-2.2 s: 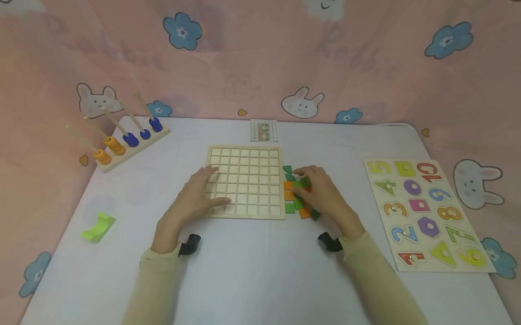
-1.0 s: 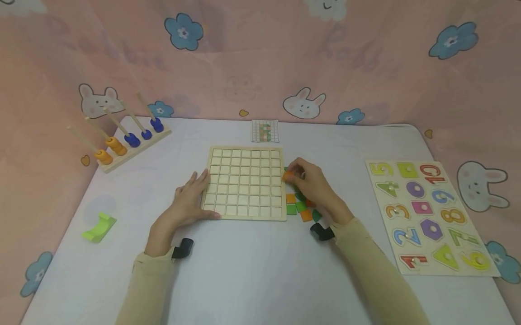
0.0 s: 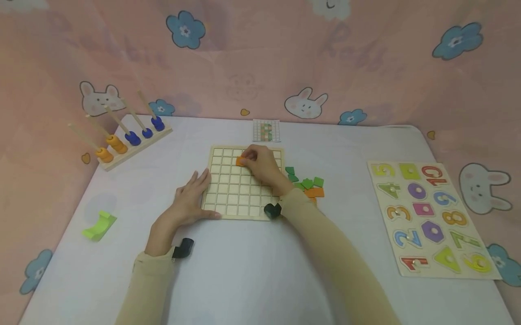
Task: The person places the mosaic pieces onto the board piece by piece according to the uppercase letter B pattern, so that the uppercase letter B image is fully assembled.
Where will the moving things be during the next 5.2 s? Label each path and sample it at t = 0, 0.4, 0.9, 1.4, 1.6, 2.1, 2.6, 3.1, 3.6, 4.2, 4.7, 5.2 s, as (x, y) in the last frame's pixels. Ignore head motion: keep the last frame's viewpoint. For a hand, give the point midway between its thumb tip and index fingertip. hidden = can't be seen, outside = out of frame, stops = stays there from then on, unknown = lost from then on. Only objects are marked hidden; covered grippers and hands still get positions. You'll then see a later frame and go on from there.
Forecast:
light green square tile: (307, 183) (307, 183) (307, 183) (307, 183) (308, 184) (308, 184) (308, 181) (289, 172) (263, 165) (249, 161) stops
right hand: (248, 160) (244, 159) (251, 160) (282, 168) (296, 171) (311, 182) (312, 181) (297, 170) (271, 161) (258, 158) stops

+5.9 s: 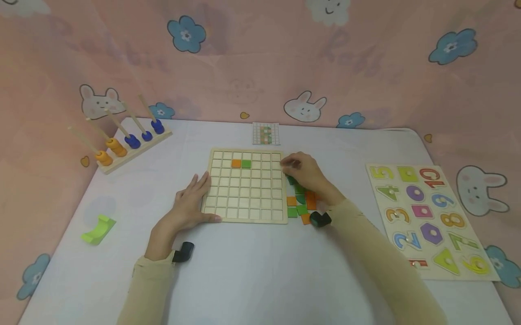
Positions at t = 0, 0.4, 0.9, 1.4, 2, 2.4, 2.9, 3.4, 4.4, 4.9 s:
dark green quarter-circle tile: (290, 172) (290, 172) (289, 173) (285, 169) (267, 161) (256, 164) stops
right hand: (289, 166) (297, 169) (296, 172) (291, 167) (273, 161) (264, 163) (263, 163) (270, 164) (310, 182) (313, 187)

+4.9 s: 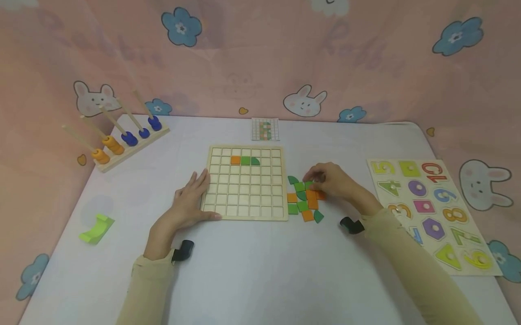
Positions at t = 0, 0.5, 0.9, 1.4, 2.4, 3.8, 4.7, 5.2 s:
light green square tile: (309, 185) (302, 177) (279, 170) (246, 168) (234, 169) stops
orange square tile: (292, 198) (292, 198) (292, 198) (292, 198) (292, 198) (292, 198) (292, 199) (277, 178)
right hand: (313, 183) (306, 176) (288, 168) (256, 166) (245, 167) (299, 172) (299, 199) (284, 176)

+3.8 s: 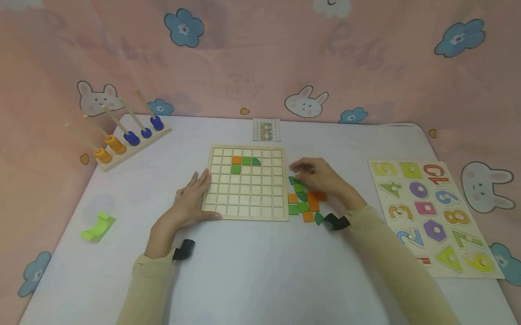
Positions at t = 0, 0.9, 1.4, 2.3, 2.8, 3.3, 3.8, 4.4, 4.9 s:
orange square tile: (292, 198) (293, 200) (278, 178) (256, 169) stops
orange square tile: (313, 196) (313, 196) (313, 196) (313, 196) (313, 196) (313, 196) (313, 196) (313, 195) (296, 179)
right hand: (300, 172) (300, 199) (285, 177) (264, 167) (268, 169) (290, 170) (312, 189) (316, 195) (298, 178)

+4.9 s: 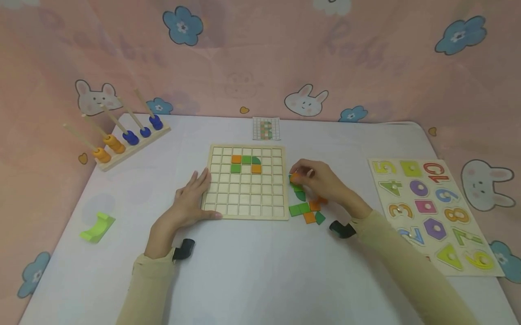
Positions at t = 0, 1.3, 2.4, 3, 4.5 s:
orange square tile: (296, 178) (235, 176) stops
light green square tile: (298, 188) (298, 188) (298, 188) (298, 188) (266, 181)
right hand: (298, 177) (244, 174) (271, 176) (298, 182) (273, 180)

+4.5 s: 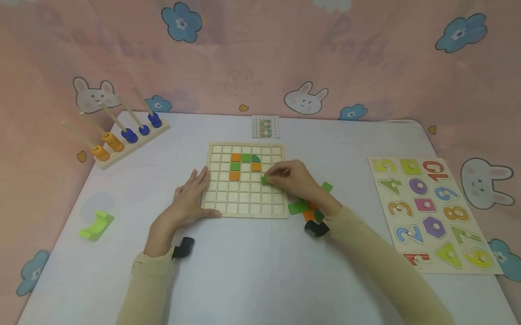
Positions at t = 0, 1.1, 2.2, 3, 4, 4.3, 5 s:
light green square tile: (265, 180) (245, 176) stops
dark green quarter-circle tile: (292, 178) (292, 178) (292, 178) (290, 177) (275, 172) (263, 176) (255, 176)
right hand: (273, 178) (255, 174) (293, 168) (297, 178) (283, 172) (272, 173) (264, 175)

